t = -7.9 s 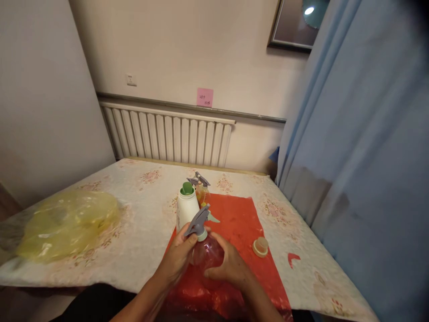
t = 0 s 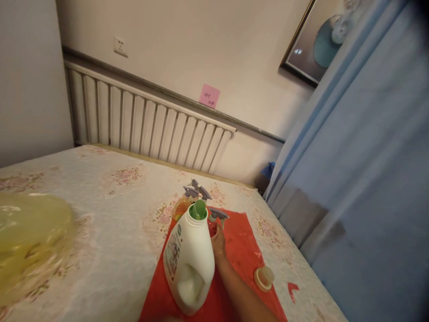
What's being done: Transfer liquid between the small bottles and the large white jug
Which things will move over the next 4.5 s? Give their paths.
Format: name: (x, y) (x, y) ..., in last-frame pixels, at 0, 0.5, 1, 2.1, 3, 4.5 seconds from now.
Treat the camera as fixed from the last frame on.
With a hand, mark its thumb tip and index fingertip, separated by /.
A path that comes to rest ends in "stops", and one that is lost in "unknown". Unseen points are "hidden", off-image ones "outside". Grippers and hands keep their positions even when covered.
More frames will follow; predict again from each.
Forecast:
clear pink bottle: hidden (217, 223) (230, 247) outside outside outside
grey spray head with tube: hidden (227, 208) (254, 227) (279, 279) (281, 284) (278, 283)

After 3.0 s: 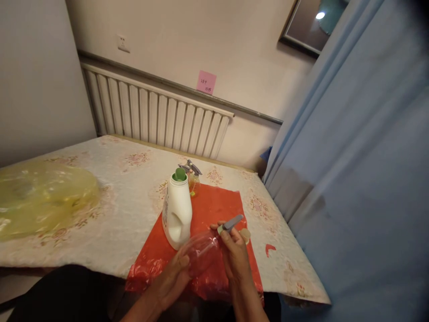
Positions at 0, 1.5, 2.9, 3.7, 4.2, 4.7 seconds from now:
clear pink bottle: (199, 251) (199, 253) (197, 252) (176, 258) (162, 262) hidden
grey spray head with tube: (231, 224) (232, 225) (219, 212) (221, 185) (208, 200) (196, 214)
left hand: (190, 253)/(201, 236) (189, 252)/(199, 235) (185, 244)/(197, 236) unknown
right hand: (222, 230)/(220, 224) (221, 230)/(222, 224) (219, 227)/(219, 214) (221, 194)/(220, 184) unknown

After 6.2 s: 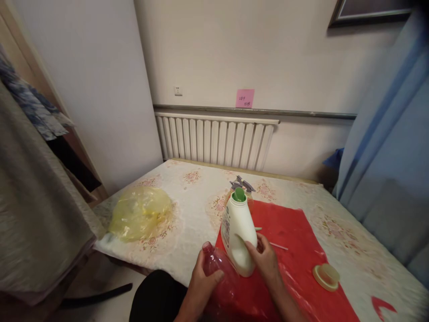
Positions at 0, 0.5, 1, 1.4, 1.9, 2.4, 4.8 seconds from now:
clear pink bottle: (217, 269) (208, 268) (218, 264) (222, 268) (222, 267) (222, 271) (234, 246)
large white jug with green spout: (239, 234) (238, 233) (237, 233) (237, 232) (234, 224) (259, 218) (298, 272)
left hand: (221, 268)/(210, 243) (210, 264)/(202, 246) (224, 270)/(214, 246) (229, 275)/(222, 252) (228, 278)/(220, 251) (225, 291)/(215, 250) (233, 262)/(230, 232)
right hand: (248, 240)/(252, 234) (238, 236)/(244, 234) (238, 237)/(243, 235) (237, 237)/(242, 235) (236, 226)/(241, 229) (267, 221)/(271, 225) (307, 268)/(291, 244)

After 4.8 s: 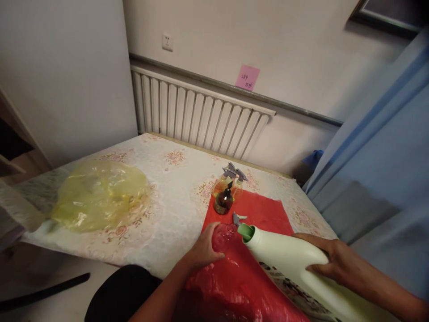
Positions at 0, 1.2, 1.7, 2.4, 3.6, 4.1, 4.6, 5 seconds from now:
right hand: (309, 266)/(291, 240) (305, 264)/(283, 242) (304, 263)/(283, 241) (302, 260)/(281, 238) stops

